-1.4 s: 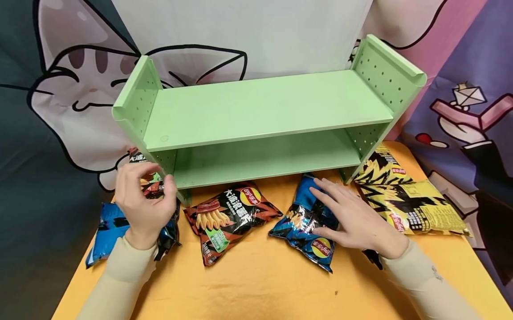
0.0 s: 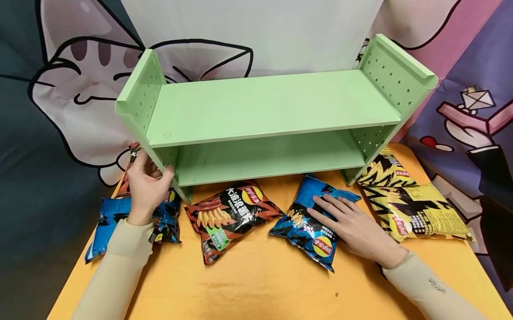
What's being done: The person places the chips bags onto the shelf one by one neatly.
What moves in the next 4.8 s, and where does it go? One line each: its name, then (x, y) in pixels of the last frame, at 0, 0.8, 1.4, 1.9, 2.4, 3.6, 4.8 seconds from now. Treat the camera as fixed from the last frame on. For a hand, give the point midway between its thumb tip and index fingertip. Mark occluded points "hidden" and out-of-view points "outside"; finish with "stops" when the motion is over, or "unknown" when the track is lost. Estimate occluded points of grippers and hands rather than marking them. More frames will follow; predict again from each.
blue Lay's chips bag: (313, 222) (313, 223) (321, 229) (329, 235) hidden (330, 228) (329, 227)
right hand: (322, 218) (323, 217) (330, 224) (344, 223) unknown

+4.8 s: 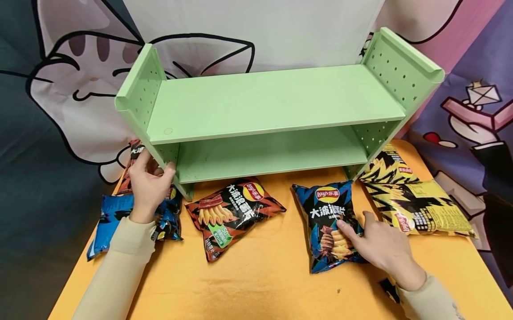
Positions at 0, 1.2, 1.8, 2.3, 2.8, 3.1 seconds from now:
blue Lay's chips bag: (332, 225) (332, 224) (333, 223) (359, 220) (395, 165) (386, 115)
right hand: (354, 220) (348, 232) (355, 234) (385, 230) (423, 172) (416, 125)

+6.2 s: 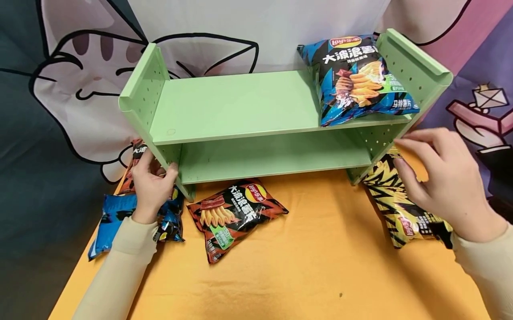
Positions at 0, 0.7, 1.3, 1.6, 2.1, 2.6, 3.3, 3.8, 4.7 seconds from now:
yellow Lay's chips bag: (412, 217) (412, 217) (412, 217) (412, 217) (416, 213) (414, 215) (378, 224) (363, 216) (340, 227)
right hand: (399, 150) (409, 217) (420, 222) (416, 220) (421, 216) (421, 217) (389, 222) (371, 210) (346, 213)

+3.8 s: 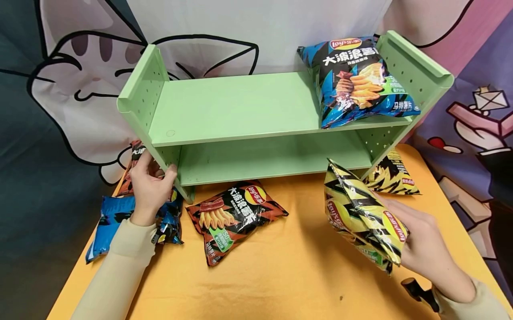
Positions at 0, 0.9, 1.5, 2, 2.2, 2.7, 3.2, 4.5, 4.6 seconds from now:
yellow Lay's chips bag: (364, 219) (341, 229) stops
right hand: (372, 213) (346, 215) (337, 220) (348, 227) (353, 225) (360, 228) (360, 229) (355, 228) (354, 228)

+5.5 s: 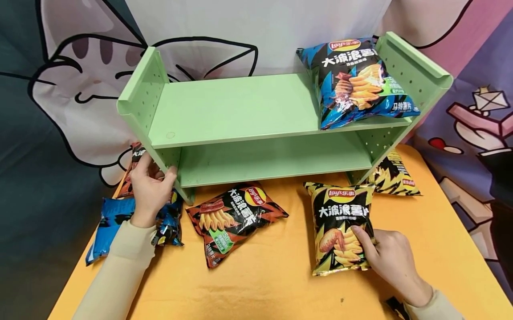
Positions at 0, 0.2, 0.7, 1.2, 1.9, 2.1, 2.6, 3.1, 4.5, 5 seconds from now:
yellow Lay's chips bag: (342, 228) (344, 228) (340, 228) (332, 188) (286, 93) (279, 81) (271, 87) (270, 91) (276, 94) (276, 94)
right hand: (367, 245) (371, 249) (368, 251) (364, 210) (329, 102) (315, 82) (294, 79) (293, 84) (357, 85) (413, 150)

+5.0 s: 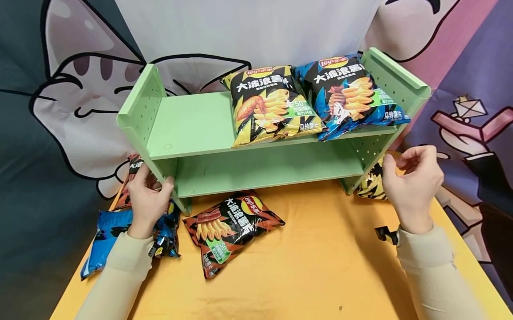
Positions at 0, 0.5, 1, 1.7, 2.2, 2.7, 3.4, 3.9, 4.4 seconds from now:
red and black Lay's chips bag: (229, 228) (229, 228) (229, 228) (229, 228) (229, 228) (229, 228) (232, 228) (236, 230) (238, 235)
left hand: (163, 167) (163, 167) (164, 167) (163, 166) (164, 173) (183, 209) (221, 209) (226, 213) (231, 221)
right hand: (399, 155) (366, 162) (363, 168) stops

